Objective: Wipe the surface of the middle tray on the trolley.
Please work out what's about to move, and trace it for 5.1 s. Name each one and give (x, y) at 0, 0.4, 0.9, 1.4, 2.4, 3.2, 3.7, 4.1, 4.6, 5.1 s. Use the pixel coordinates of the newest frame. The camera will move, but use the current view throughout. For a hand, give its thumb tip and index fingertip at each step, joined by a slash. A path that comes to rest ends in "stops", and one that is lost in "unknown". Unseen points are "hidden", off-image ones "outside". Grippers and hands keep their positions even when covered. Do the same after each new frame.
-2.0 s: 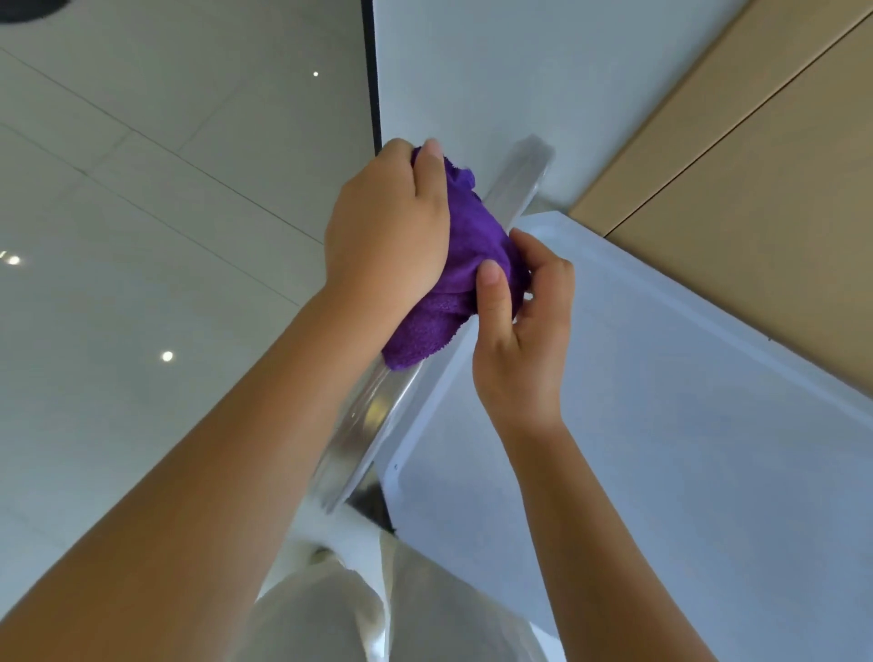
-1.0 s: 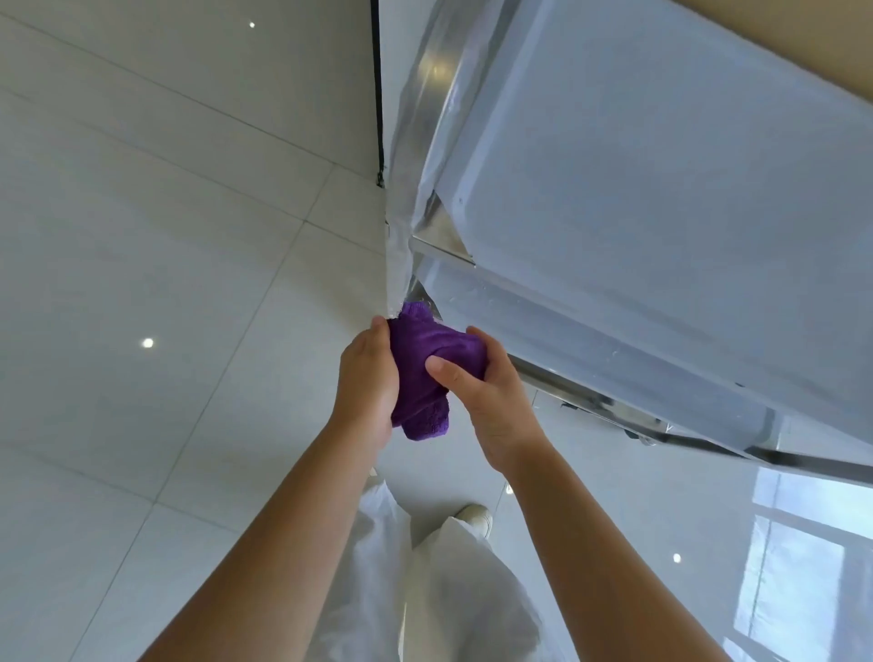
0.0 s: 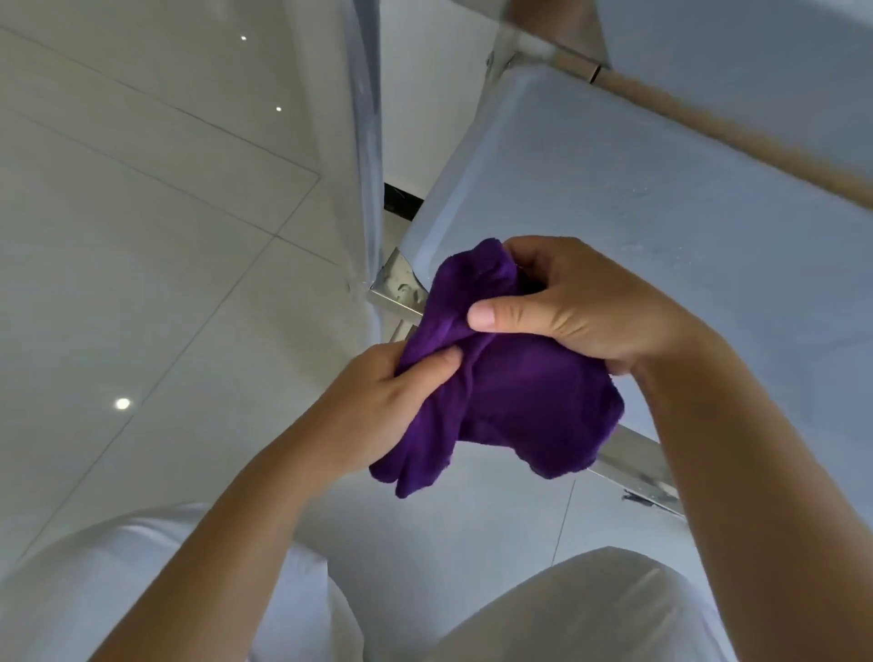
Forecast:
purple cleaning cloth: (498, 375) (502, 314) (461, 299) (476, 244) (514, 135) (553, 112) (575, 134) (582, 133) (578, 171) (552, 277)
left hand: (457, 343)/(458, 385) (476, 354)/(468, 332) (395, 331)/(375, 308) (430, 303)/(424, 253) (446, 241)/(424, 189) (466, 243)/(434, 195) (468, 247)/(436, 202) (470, 246)/(437, 203) (471, 244)/(470, 231) (481, 239)/(475, 229)
right hand: (453, 329)/(459, 298) (480, 269)/(460, 246) (390, 290)/(390, 221) (413, 255)/(385, 228) (457, 111)/(467, 115) (505, 80)/(551, 61) (536, 89)/(600, 93) (525, 128)/(548, 89) (517, 150)/(562, 121) (486, 253)/(507, 204)

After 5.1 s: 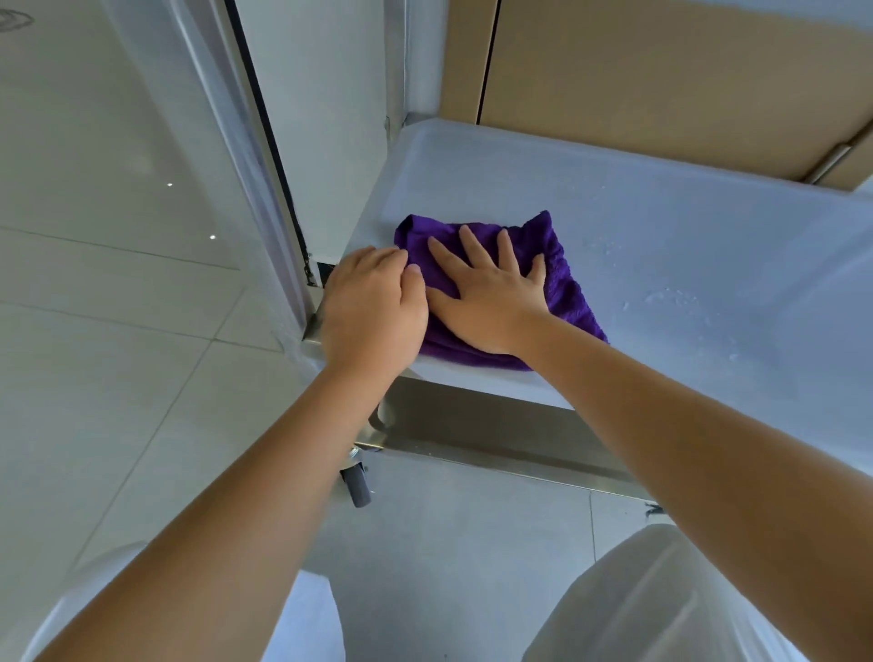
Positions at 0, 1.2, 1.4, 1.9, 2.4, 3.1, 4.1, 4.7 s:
purple cleaning cloth: (494, 289) (557, 345) (571, 340) (611, 354) (611, 261) (582, 191) (617, 191) (631, 181)
left hand: (407, 262)/(403, 262) (502, 349)/(467, 272) (519, 351)/(495, 268) (561, 292)/(534, 282) (599, 293)/(558, 247) stops
right hand: (419, 280)/(429, 232) (503, 315)/(510, 272) (508, 322)/(513, 283) (588, 366)/(545, 305) (592, 276)/(554, 233) (563, 194)/(552, 164) (599, 144)/(634, 130) (583, 190)/(588, 155)

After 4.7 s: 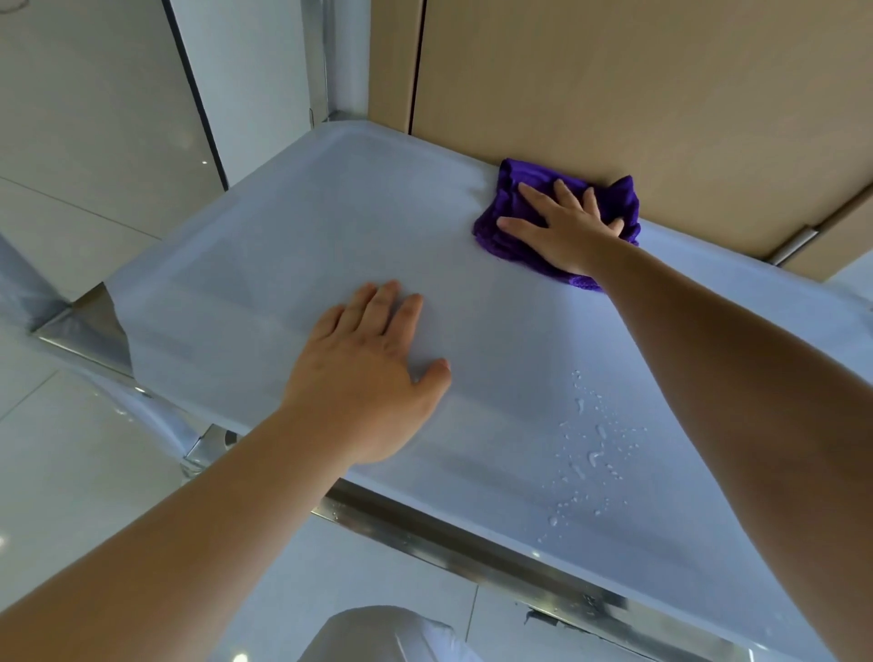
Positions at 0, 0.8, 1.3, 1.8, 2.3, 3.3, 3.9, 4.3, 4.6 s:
purple cleaning cloth: (557, 222) (572, 312) (554, 394) (578, 477) (619, 480) (676, 424) (656, 304) (658, 264) (685, 263)
left hand: (443, 344)/(418, 271) (440, 345)/(418, 283) (450, 335)/(420, 274) (448, 339)/(421, 280) (426, 373)/(411, 351) (636, 477)/(581, 359) (621, 471)/(581, 358) (632, 482)/(580, 356) (638, 488)/(581, 353)
right hand: (497, 221)/(520, 187) (497, 293)/(542, 258) (465, 381)/(503, 317) (540, 542)/(513, 416) (552, 432)/(597, 368) (633, 460)/(603, 366) (616, 315)/(610, 264) (613, 259)/(634, 231) (634, 235)/(685, 234)

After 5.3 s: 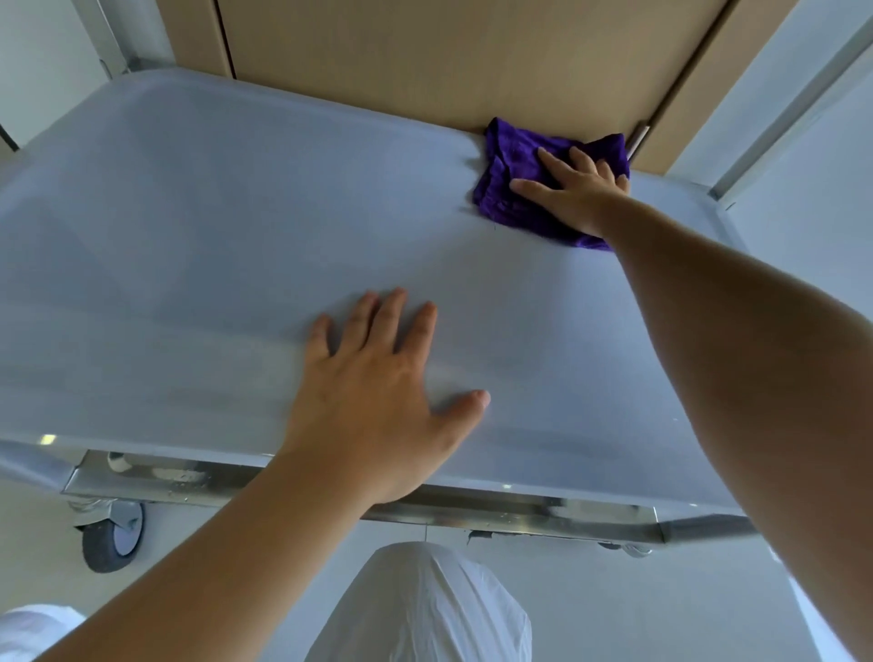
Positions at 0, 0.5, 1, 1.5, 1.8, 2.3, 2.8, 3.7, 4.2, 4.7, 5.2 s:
purple cleaning cloth: (548, 184) (564, 239) (579, 334) (605, 365) (622, 388) (685, 429) (705, 433) (730, 495) (738, 457) (677, 324) (651, 236)
left hand: (484, 387)/(433, 278) (480, 377)/(431, 282) (485, 368)/(430, 284) (484, 376)/(433, 286) (484, 377)/(432, 288) (600, 358)/(550, 306) (614, 373)/(547, 302) (530, 396)/(501, 324) (612, 376)/(578, 332) (595, 364)/(567, 336) (601, 358)/(572, 325)
right hand: (509, 186)/(536, 153) (522, 241)/(553, 200) (538, 343)/(558, 274) (519, 355)/(557, 302) (551, 402)/(564, 329) (634, 487)/(595, 380) (694, 512)/(647, 412) (698, 477)/(661, 407) (639, 436)/(640, 348) (600, 306)/(605, 252) (590, 217)/(605, 185)

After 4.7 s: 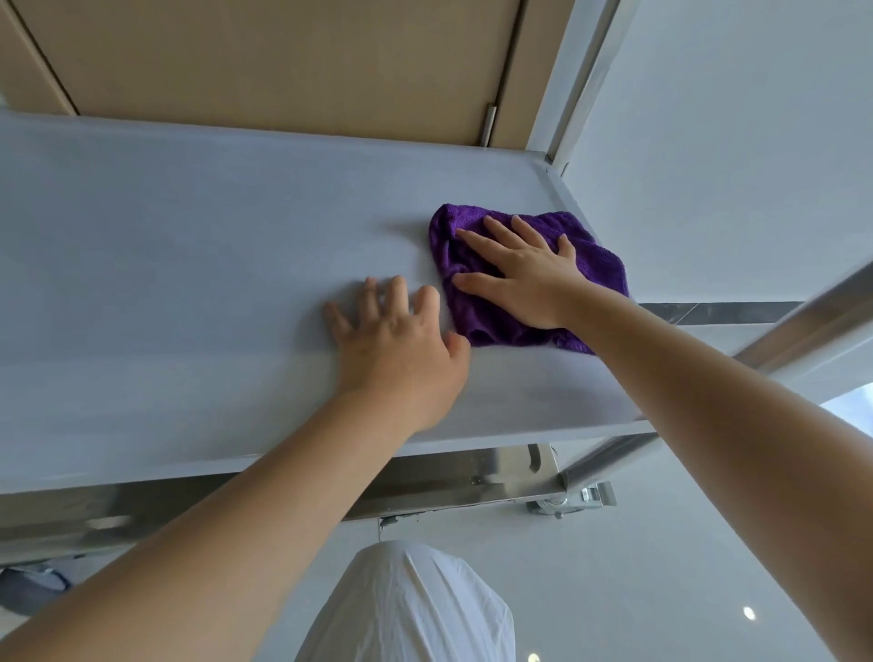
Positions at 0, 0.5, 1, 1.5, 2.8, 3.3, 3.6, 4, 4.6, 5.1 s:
purple cleaning cloth: (525, 276) (506, 205) (514, 189) (541, 207) (583, 367) (565, 397) (694, 476) outside outside (813, 298)
left hand: (445, 321)/(425, 303) (450, 315)/(428, 292) (453, 308)/(429, 262) (451, 309)/(430, 266) (447, 308)/(422, 283) (472, 312)/(469, 268) (480, 327)/(471, 299) (594, 390)/(558, 337) (610, 394)/(573, 333) (602, 386)/(569, 321)
right hand: (454, 272)/(457, 224) (446, 196)/(460, 166) (465, 166)/(504, 157) (528, 186)/(553, 179) (524, 344)/(549, 310) (570, 397)/(566, 375) (755, 471)/(738, 453) outside outside (810, 260)/(845, 274)

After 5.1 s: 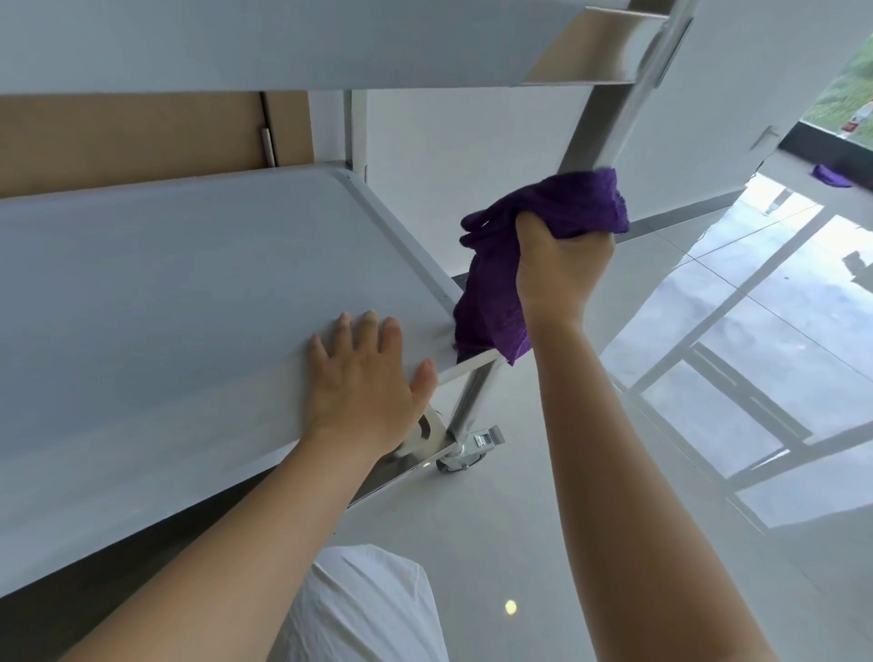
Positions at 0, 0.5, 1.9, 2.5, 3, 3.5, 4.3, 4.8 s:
purple cleaning cloth: (525, 246) (499, 307) (425, 309) (392, 260) (357, 210) (373, 219) (420, 306) (430, 363)
left hand: (424, 356)/(387, 310) (429, 354)/(392, 310) (331, 396)/(292, 363) (319, 386)/(292, 364) (318, 393)/(289, 372) (321, 387)/(289, 368) (322, 373)/(293, 337) (312, 371)/(289, 333)
right hand: (519, 218)/(531, 226) (495, 297)/(504, 302) (404, 276)/(461, 258) (374, 229)/(409, 230) (340, 192)/(358, 184) (365, 200)/(374, 210) (410, 295)/(413, 281) (456, 410)/(393, 315)

